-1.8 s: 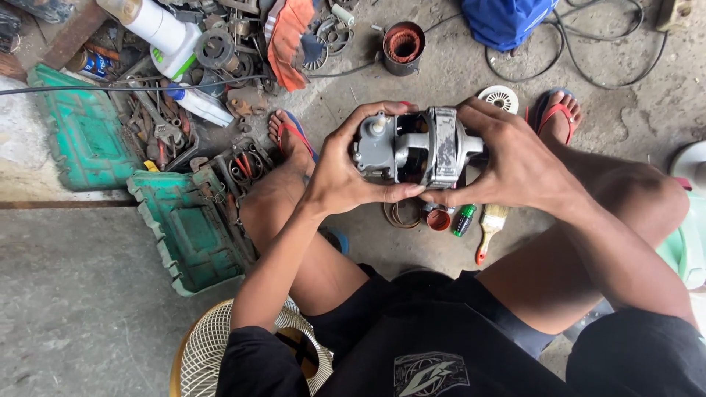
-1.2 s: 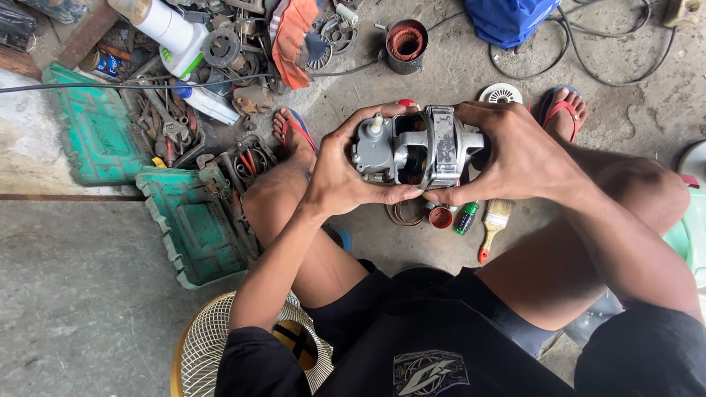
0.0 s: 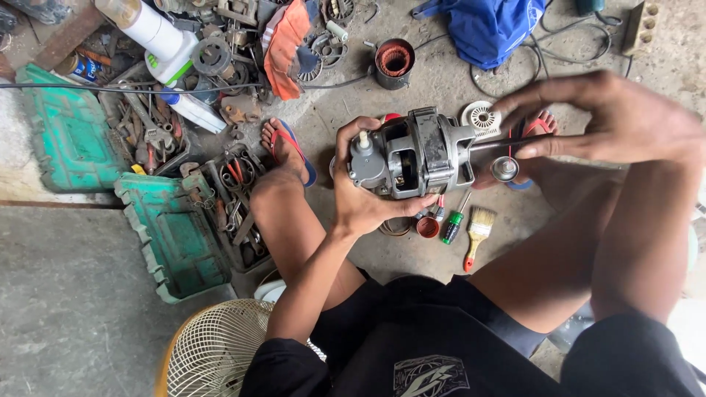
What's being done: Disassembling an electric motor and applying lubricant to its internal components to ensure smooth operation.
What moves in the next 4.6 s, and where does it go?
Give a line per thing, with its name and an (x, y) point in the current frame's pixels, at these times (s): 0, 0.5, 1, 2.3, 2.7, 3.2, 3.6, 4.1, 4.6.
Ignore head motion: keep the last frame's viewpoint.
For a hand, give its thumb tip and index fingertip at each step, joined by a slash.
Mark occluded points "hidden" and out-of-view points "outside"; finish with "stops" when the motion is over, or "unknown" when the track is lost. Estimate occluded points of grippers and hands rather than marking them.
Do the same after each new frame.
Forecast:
silver electric fan motor: (417, 154) (415, 146) (412, 146) (414, 160) (409, 158) (412, 161) (409, 159) (406, 157) (398, 150)
left hand: (427, 198)/(378, 123) (428, 189)/(373, 125) (423, 193)/(371, 127) (418, 206)/(377, 131) (414, 205)/(374, 133) (417, 209)/(377, 133) (414, 206)/(372, 131) (413, 199)/(374, 130) (403, 183)/(377, 130)
right hand: (527, 162)/(500, 113) (529, 125)/(539, 115) (522, 124)/(533, 118) (509, 172)/(494, 170) (498, 170)/(488, 152) (496, 175)/(485, 181) (501, 164)/(489, 155) (487, 170)/(479, 167) (477, 152)/(474, 132)

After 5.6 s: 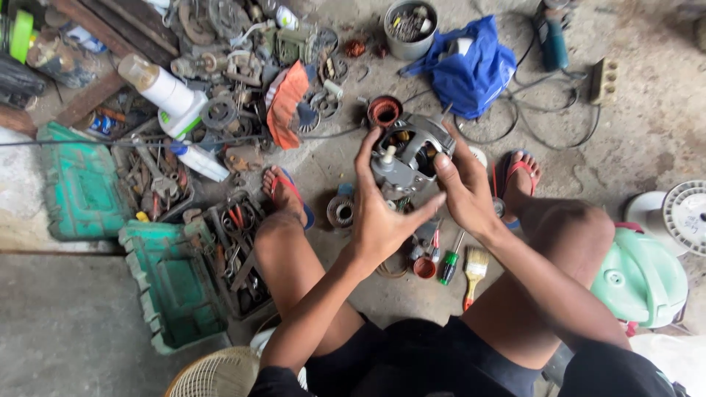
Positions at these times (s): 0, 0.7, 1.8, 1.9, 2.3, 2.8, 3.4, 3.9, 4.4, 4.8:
silver electric fan motor: (410, 157) (410, 183) (414, 158) (412, 157) (409, 151) (418, 148) (386, 146) (367, 129) (375, 139) (381, 138)
left hand: (447, 200)/(378, 128) (400, 143)/(410, 154) (414, 187)/(397, 135) (415, 181)/(400, 140) (414, 178)/(399, 134) (403, 163)/(399, 128) (342, 161)/(376, 144) (299, 144)/(371, 111) (305, 137)/(391, 113) (314, 138)/(401, 117)
right hand: (443, 156)/(440, 126) (431, 158)/(437, 161) (437, 151)/(436, 133) (435, 151)/(435, 134) (437, 143)/(432, 127) (448, 139)/(440, 132) (416, 151)/(423, 111) (424, 170)/(435, 130) (448, 141)/(438, 127) (457, 151)/(451, 124)

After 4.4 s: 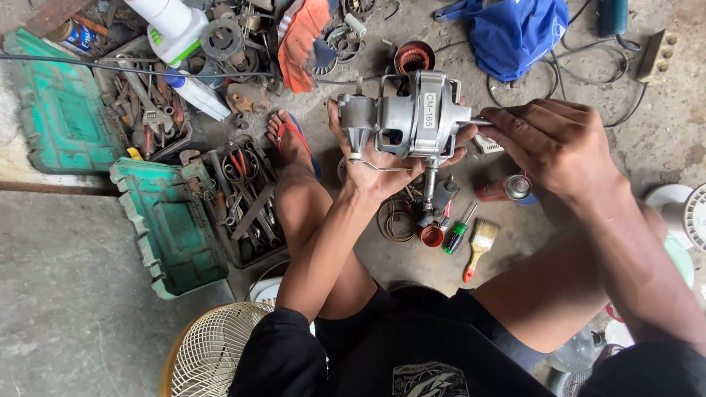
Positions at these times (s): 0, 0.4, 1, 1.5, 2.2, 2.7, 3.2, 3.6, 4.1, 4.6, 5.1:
silver electric fan motor: (410, 117) (416, 116) (415, 117) (405, 115) (397, 118) (395, 120) (398, 124) (397, 125) (396, 130) (400, 128) (397, 122)
left hand: (328, 104)/(433, 87) (339, 106)/(444, 93) (334, 107)/(440, 91) (331, 112)/(429, 86) (319, 119)/(414, 96) (321, 119)/(422, 94) (321, 118)/(426, 94) (330, 114)/(418, 95) (329, 122)/(416, 107) (321, 125)/(413, 108) (324, 119)/(410, 104)
right hand: (495, 130)/(488, 112) (504, 142)/(502, 110) (499, 135)/(505, 114) (498, 121)/(500, 116) (489, 108)/(479, 119) (483, 113)/(485, 140) (483, 132)/(490, 122) (476, 139)/(482, 121) (476, 142)/(483, 125) (479, 138)/(484, 122) (508, 96)/(491, 135)

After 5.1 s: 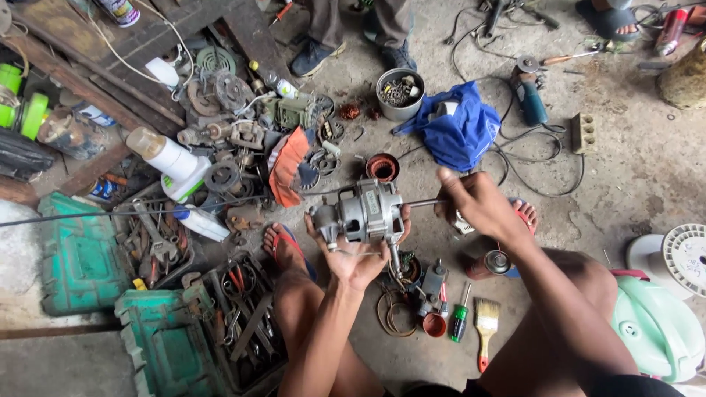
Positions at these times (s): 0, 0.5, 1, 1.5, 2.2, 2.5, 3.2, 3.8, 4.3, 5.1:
silver electric fan motor: (364, 212) (364, 201) (347, 210) (347, 214) (340, 206) (341, 209) (334, 199) (336, 200) (347, 206) (352, 204)
red lubricant spray can with straw: (487, 265) (487, 265) (487, 265) (487, 265) (485, 264) (484, 268) (459, 198) (462, 258) (477, 245) (477, 241)
left hand: (304, 219)/(369, 197) (305, 217)/(377, 187) (307, 216)/(368, 184) (300, 220)/(363, 186) (291, 213)/(369, 186) (298, 213)/(361, 186) (277, 213)/(342, 177) (291, 197)/(348, 179) (300, 195)/(357, 183) (307, 195)/(365, 186)
right hand: (446, 180)/(444, 210) (434, 200)/(437, 187) (434, 210)/(433, 187) (436, 175)/(440, 206) (484, 261)/(507, 242) (471, 268)/(499, 256) (460, 200)/(505, 145) (453, 265)/(458, 196) (473, 257)/(431, 185) (442, 255)/(413, 189)

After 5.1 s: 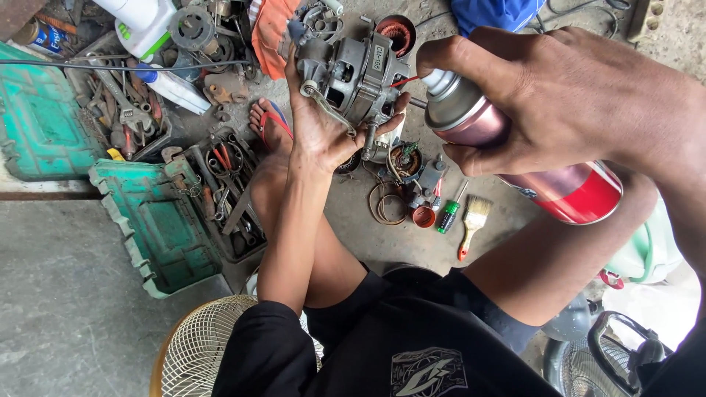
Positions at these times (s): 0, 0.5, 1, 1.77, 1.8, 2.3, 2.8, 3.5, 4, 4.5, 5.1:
silver electric fan motor: (355, 76) (356, 75) (356, 77) (368, 67) (368, 66) (371, 62) (365, 60) (367, 59) (349, 66) (362, 79) (363, 79)
red lubricant spray can with straw: (518, 149) (525, 150) (526, 153) (491, 175) (489, 177) (437, 191) (430, 192) (429, 189) (553, 146) (494, 156) (489, 167)
left hand: (294, 57)/(376, 50) (294, 61)/(373, 48) (295, 60)/(369, 47) (288, 72)/(370, 36) (288, 72)/(372, 36) (285, 80)/(380, 31) (283, 75)/(382, 30) (292, 72)/(375, 30) (277, 76)/(345, 34) (304, 82)/(383, 57) (292, 85)/(373, 50)
right hand: (466, 162)/(448, 63) (467, 163)/(449, 61) (467, 159)/(448, 64) (478, 164)/(533, 86) (475, 169)/(528, 91) (397, 184)/(454, 119) (402, 179)/(464, 108) (405, 178)/(464, 105) (528, 138)/(664, 78) (487, 154)/(537, 123) (490, 93)/(519, 54)

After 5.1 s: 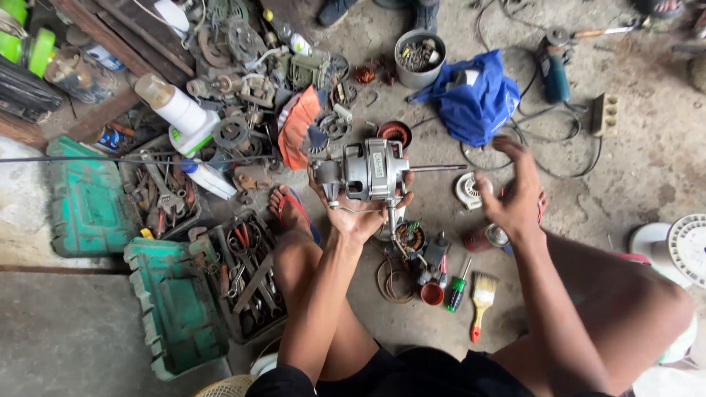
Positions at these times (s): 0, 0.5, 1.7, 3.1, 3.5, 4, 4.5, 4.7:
silver electric fan motor: (368, 170) (362, 171) (356, 169) (352, 168) (363, 160) (384, 180) (418, 185) (440, 179)
left hand: (313, 175)/(375, 149) (299, 173)/(360, 150) (328, 176)/(376, 144) (305, 187)/(366, 138) (308, 189)/(347, 164) (429, 229)/(367, 141) (454, 241)/(377, 131) (447, 242)/(381, 137)
right hand: (472, 178)/(490, 150) (430, 172)/(431, 170) (439, 171)/(447, 159) (434, 161)/(441, 149) (424, 146)/(425, 127) (412, 186)/(389, 130) (438, 166)/(417, 142) (447, 160)/(432, 134)

